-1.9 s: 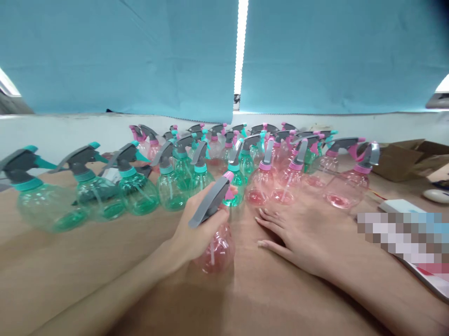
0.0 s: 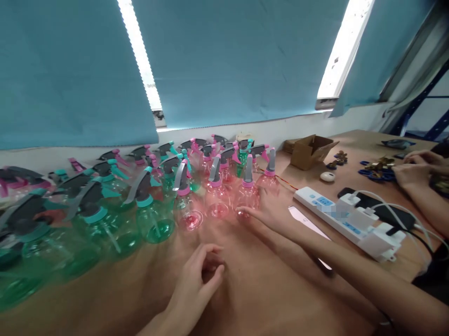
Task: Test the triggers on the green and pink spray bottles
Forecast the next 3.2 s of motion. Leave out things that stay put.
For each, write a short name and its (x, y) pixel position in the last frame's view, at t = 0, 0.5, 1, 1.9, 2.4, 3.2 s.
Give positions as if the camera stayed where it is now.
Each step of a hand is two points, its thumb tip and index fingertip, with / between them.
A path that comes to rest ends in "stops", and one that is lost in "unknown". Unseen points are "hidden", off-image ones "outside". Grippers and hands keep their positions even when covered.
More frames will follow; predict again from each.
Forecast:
pink spray bottle: (269, 181) (269, 181) (269, 181) (282, 198) (182, 290) outside
left hand: (220, 265)/(222, 253) (231, 250)/(235, 240) (244, 223)/(244, 217) (259, 220)/(252, 208) (196, 253)/(190, 230) (92, 326)/(100, 313)
right hand: (241, 207)/(252, 191) (238, 201)/(251, 183) (272, 190)/(281, 184) (276, 212)/(284, 189) outside/(172, 283) (181, 298)/(184, 269)

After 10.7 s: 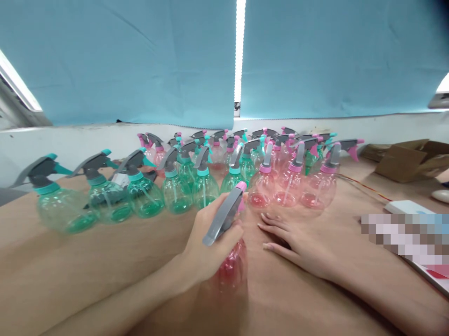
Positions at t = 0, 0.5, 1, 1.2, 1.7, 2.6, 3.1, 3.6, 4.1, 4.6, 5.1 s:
pink spray bottle: (229, 254) (230, 251) (229, 251) (229, 252) (229, 252) (229, 254) (249, 238) (357, 208) (357, 179) (351, 178) (352, 186)
left hand: (235, 225)/(238, 220) (237, 224)/(246, 213) (238, 227)/(242, 216) (237, 225)/(244, 213) (236, 225)/(245, 215) (237, 224)/(245, 209) (264, 205)/(257, 187) (378, 222)/(343, 168) (324, 224)/(311, 208) (325, 221)/(317, 207) (316, 219)/(314, 214)
right hand: (265, 247)/(258, 225) (266, 247)/(259, 225) (267, 247)/(258, 225) (267, 247)/(258, 225) (266, 247)/(258, 225) (266, 248)/(257, 224) (261, 297)/(250, 223) (366, 225)/(366, 194) (353, 188)/(358, 169) (350, 190)/(356, 166) (335, 239)/(321, 220)

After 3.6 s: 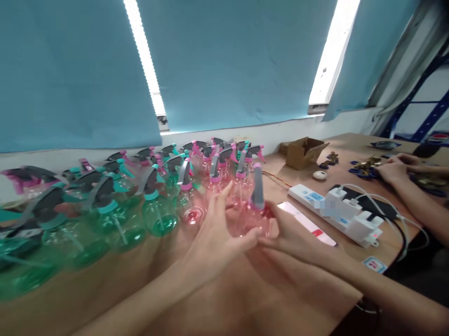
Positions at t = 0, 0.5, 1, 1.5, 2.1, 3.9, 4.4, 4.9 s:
pink spray bottle: (255, 215) (268, 181) (264, 182) (265, 188) stops
green spray bottle: hidden hidden hidden hidden hidden outside outside (83, 326)
left hand: (256, 230)/(235, 186) (240, 233)/(234, 218) (244, 228)/(241, 215) (234, 231)/(235, 225) outside outside/(47, 319) (144, 274)/(150, 250) (124, 265)/(135, 245)
right hand: (259, 230)/(260, 201) (263, 191)/(266, 174) (261, 193)/(264, 172) (242, 249)/(234, 232) outside outside/(52, 335) outside/(108, 289) (163, 282)/(162, 259)

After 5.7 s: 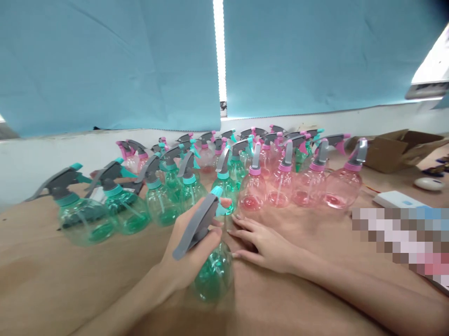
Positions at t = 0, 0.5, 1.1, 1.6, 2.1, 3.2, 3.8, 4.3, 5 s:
green spray bottle: (211, 259) (210, 263) (209, 268) (208, 271) (200, 275) (195, 272) (199, 271) stops
left hand: (219, 230)/(228, 204) (220, 229)/(228, 203) (221, 230)/(230, 204) (223, 229)/(230, 208) (223, 231)/(231, 212) (218, 234)/(220, 229) (223, 227)/(229, 207) stops

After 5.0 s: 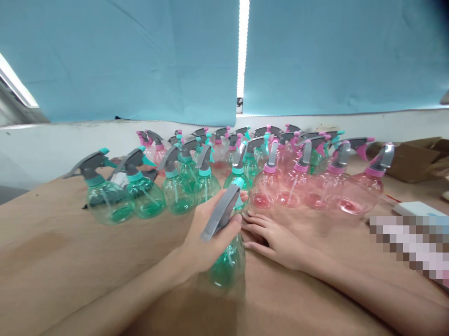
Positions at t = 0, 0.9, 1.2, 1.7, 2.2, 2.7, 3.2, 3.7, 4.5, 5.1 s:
left hand: (241, 217)/(247, 198) (237, 221)/(241, 217) (238, 216)/(243, 205) (239, 214)/(245, 199) (239, 216)/(246, 198) (240, 216)/(246, 198) (238, 218)/(242, 214) (240, 216)/(245, 195) (240, 213)/(245, 196) (236, 219)/(241, 217)

